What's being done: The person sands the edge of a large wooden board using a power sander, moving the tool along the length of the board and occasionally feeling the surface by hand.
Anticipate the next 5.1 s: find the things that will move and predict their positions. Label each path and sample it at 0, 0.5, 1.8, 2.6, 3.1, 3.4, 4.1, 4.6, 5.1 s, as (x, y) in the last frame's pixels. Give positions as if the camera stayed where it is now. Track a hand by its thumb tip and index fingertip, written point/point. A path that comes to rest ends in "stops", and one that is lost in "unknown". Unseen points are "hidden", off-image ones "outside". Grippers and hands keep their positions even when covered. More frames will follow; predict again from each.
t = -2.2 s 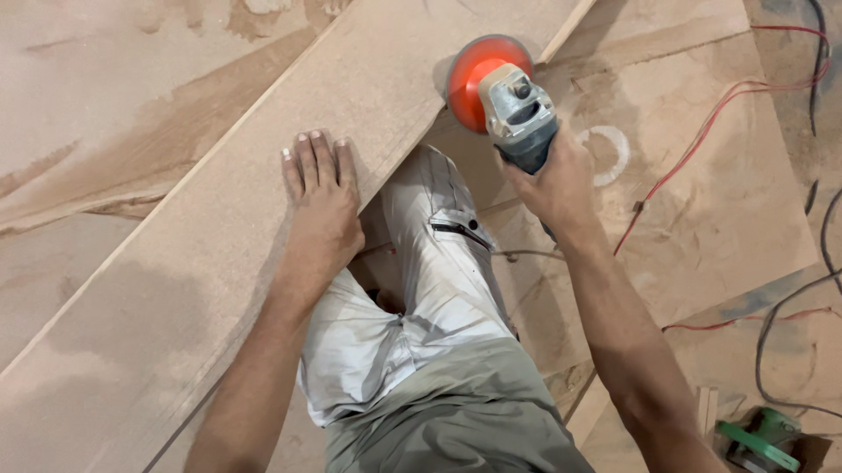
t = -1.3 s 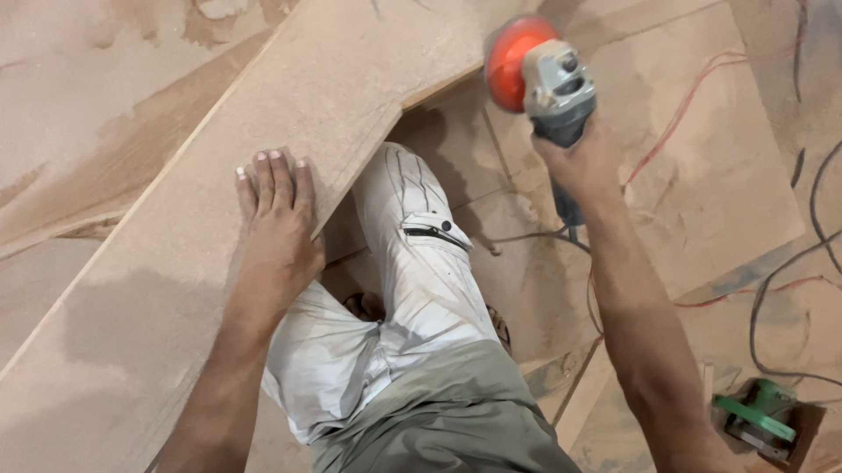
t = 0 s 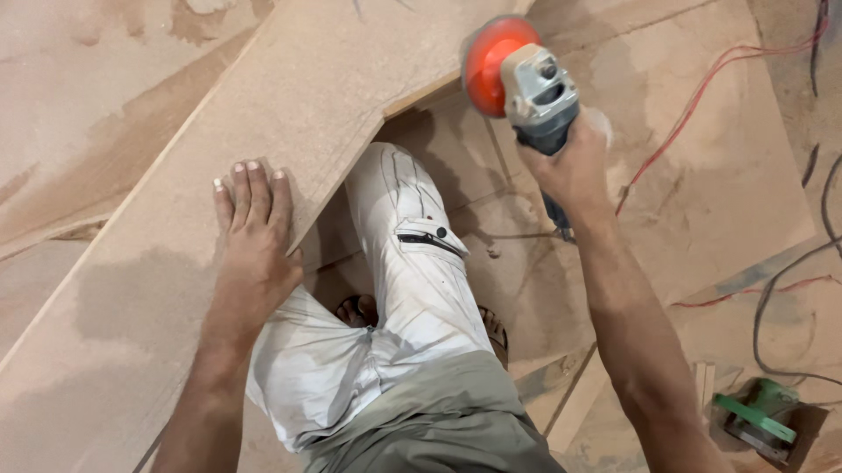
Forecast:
angle grinder sander with orange disc: (541, 105) (482, 140) (461, 117) (489, 110) (551, 94) (468, 116) (454, 113) (529, 102) (515, 101)
left hand: (291, 254)/(278, 171) (293, 253)/(276, 171) (302, 245)/(280, 175) (298, 238)/(279, 174) (297, 238)/(279, 174) (301, 239)/(282, 177) (298, 235)/(284, 178) (290, 246)/(280, 176) (289, 244)/(280, 176)
right hand: (519, 140)/(548, 106) (480, 174)/(506, 133) (457, 163)/(483, 121) (478, 154)/(506, 119) (524, 129)/(556, 99) (461, 157)/(488, 112) (448, 155)/(471, 116) (509, 140)/(540, 110) (496, 139)/(525, 103)

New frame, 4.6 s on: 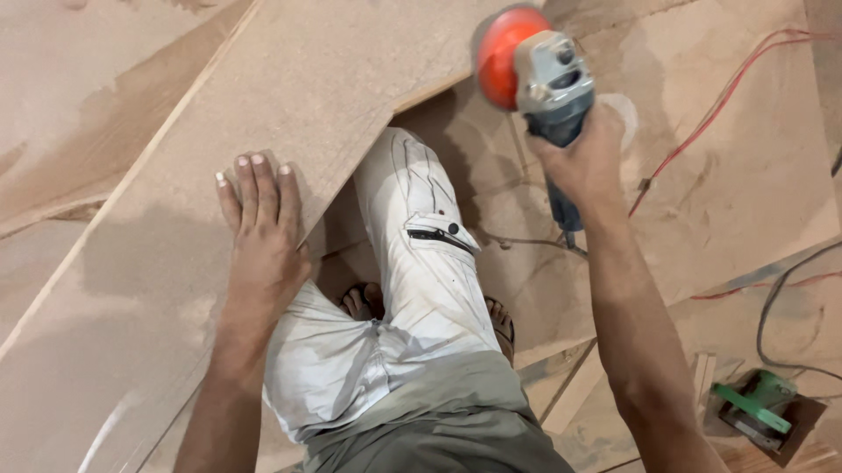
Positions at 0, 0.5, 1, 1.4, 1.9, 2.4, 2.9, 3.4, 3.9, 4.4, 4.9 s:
angle grinder sander with orange disc: (554, 92) (540, 92) (469, 101) (467, 96) (575, 73) (526, 83) (471, 93) (533, 78) (601, 74) (489, 86) (510, 80)
left hand: (292, 242)/(282, 169) (292, 239)/(281, 168) (296, 225)/(284, 171) (295, 223)/(286, 169) (296, 231)/(285, 167) (294, 225)/(287, 170) (302, 214)/(289, 167) (301, 218)/(287, 166) (292, 223)/(287, 167) (295, 219)/(290, 168) (300, 218)/(288, 168)
right hand: (529, 134)/(565, 101) (516, 133)/(549, 95) (465, 149)/(493, 107) (466, 146)/(495, 104) (546, 114)/(577, 90) (506, 127)/(540, 88) (464, 138)/(491, 97) (518, 123)/(551, 83) (569, 105)/(593, 79) (490, 137)/(513, 87) (508, 130)/(530, 80)

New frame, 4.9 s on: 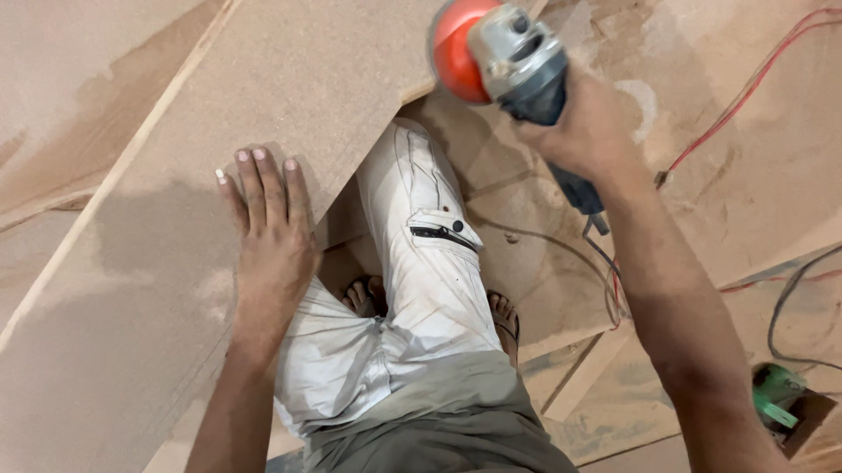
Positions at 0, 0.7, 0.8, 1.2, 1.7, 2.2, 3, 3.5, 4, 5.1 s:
angle grinder sander with orange disc: (524, 70) (584, 62) (573, 67) (668, 58) (741, 124) (468, 173) (450, 174) (478, 164) (667, 101) (454, 163)
long notched wooden board: (226, 181) (226, 176) (226, 177) (222, 171) (175, 246) (168, 267) (177, 254) (174, 259) (177, 253) (168, 255)
left hand: (301, 214)/(288, 163) (296, 216)/(287, 165) (294, 219)/(287, 165) (292, 234)/(275, 160) (224, 294)/(202, 214) (228, 306)/(203, 232) (225, 295)/(208, 221) (227, 304)/(205, 227) (228, 300)/(208, 226) (215, 301)/(193, 220)
right hand: (520, 124)/(546, 69) (566, 111)/(598, 73) (562, 116)/(589, 75) (621, 103)/(638, 75) (693, 155)/(701, 114) (452, 223)/(506, 184) (440, 228)/(489, 183) (466, 214)/(515, 172) (596, 161)/(657, 113) (454, 211)/(496, 163)

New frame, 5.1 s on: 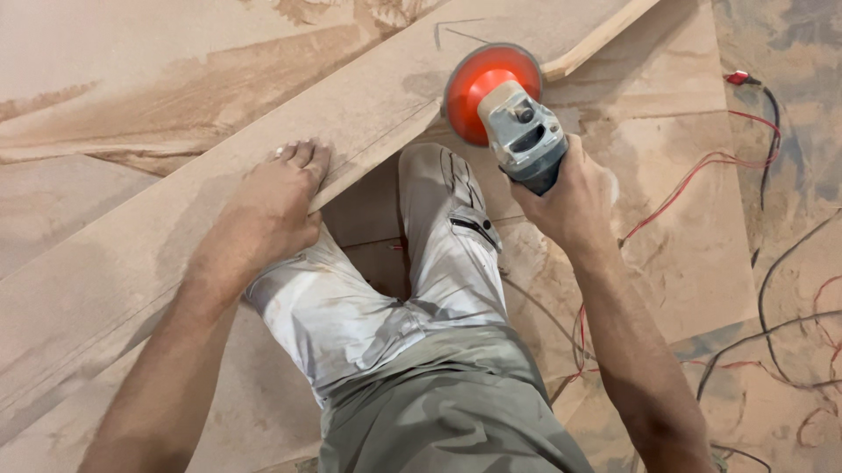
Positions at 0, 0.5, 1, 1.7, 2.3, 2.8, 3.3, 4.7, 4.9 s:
angle grinder sander with orange disc: (525, 143) (664, 114) (554, 153) (519, 152) (649, 123) (597, 149) (524, 152) (515, 163) (517, 163)
long notched wooden board: (289, 166) (290, 163) (289, 163) (289, 166) (293, 149) (291, 154) (289, 165) (291, 177) (291, 177)
left hand: (308, 216)/(320, 144) (307, 213)/(320, 145) (305, 211)/(318, 144) (307, 216)/(319, 144) (301, 212)/(317, 146) (308, 223)/(322, 152) (316, 227)/(326, 156) (318, 226)/(331, 166) (317, 230)/(331, 168)
right hand: (516, 179)/(554, 146) (620, 151)/(664, 124) (538, 180)/(581, 151) (514, 184)/(549, 138) (608, 154)/(655, 127) (566, 181)/(606, 153) (507, 190)/(549, 151) (497, 197)/(534, 169) (504, 198)/(543, 170)

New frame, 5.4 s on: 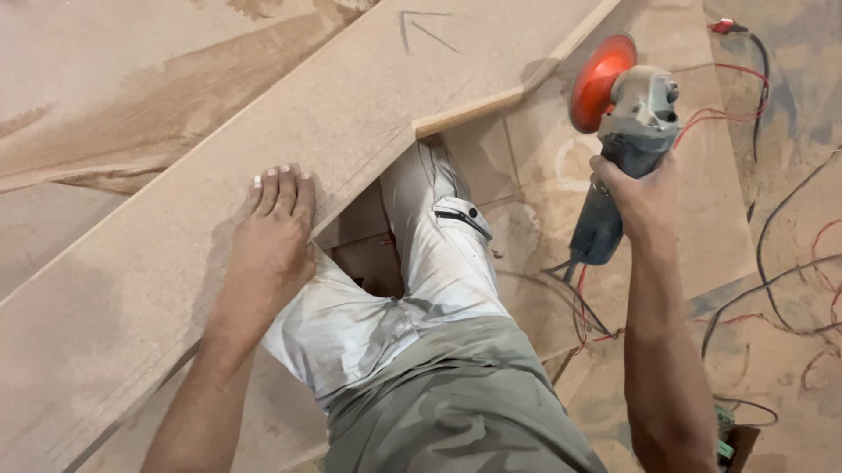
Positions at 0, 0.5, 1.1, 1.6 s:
angle grinder sander with orange disc: (634, 135) (617, 153) (507, 155) (491, 152)
right hand: (596, 161)/(614, 140) (602, 158)/(593, 155) (488, 189)/(523, 154) (476, 190)/(506, 150)

